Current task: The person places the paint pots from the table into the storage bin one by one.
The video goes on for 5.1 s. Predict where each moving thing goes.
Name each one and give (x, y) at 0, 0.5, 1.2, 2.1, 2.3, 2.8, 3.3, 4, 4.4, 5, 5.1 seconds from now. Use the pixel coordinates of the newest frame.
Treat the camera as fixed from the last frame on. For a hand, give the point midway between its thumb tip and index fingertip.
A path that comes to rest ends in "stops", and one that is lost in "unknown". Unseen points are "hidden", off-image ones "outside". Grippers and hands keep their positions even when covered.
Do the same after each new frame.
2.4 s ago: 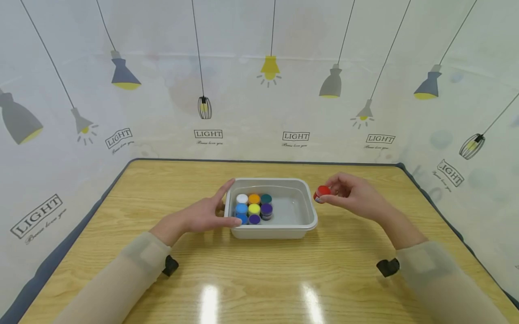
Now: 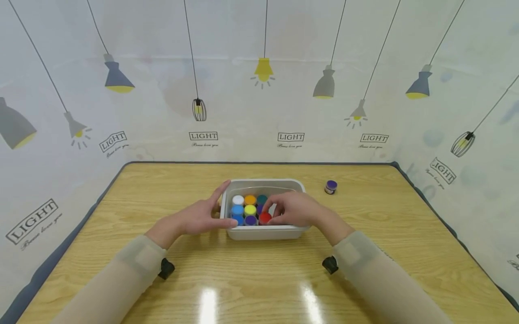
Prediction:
purple-lidded paint pot: (331, 187) (331, 187) (331, 187) (331, 187) (331, 187) (331, 187) (331, 187) (329, 186) (328, 188) (315, 180) (311, 180)
right hand: (267, 216) (268, 216) (267, 211) (318, 196) (326, 196) (335, 188) (331, 184) (326, 184) (324, 185) (313, 180) (309, 180)

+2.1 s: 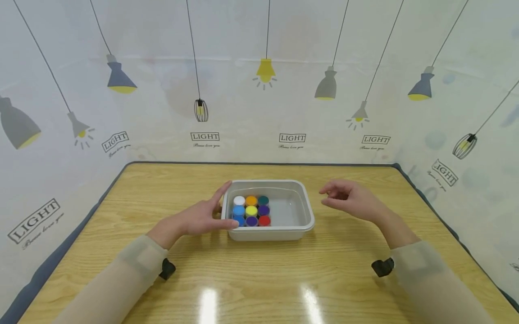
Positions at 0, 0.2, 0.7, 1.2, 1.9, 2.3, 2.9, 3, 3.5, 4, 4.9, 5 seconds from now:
purple-lidded paint pot: (332, 188) (332, 188) (332, 188) (332, 188) (330, 187) (329, 189) (317, 181) (313, 181) (288, 187) (278, 193) (277, 201) (277, 201)
right hand: (319, 197) (328, 197) (336, 189) (332, 185) (327, 185) (325, 186) (315, 181) (311, 181) (288, 188) (278, 193) (275, 200) (275, 201)

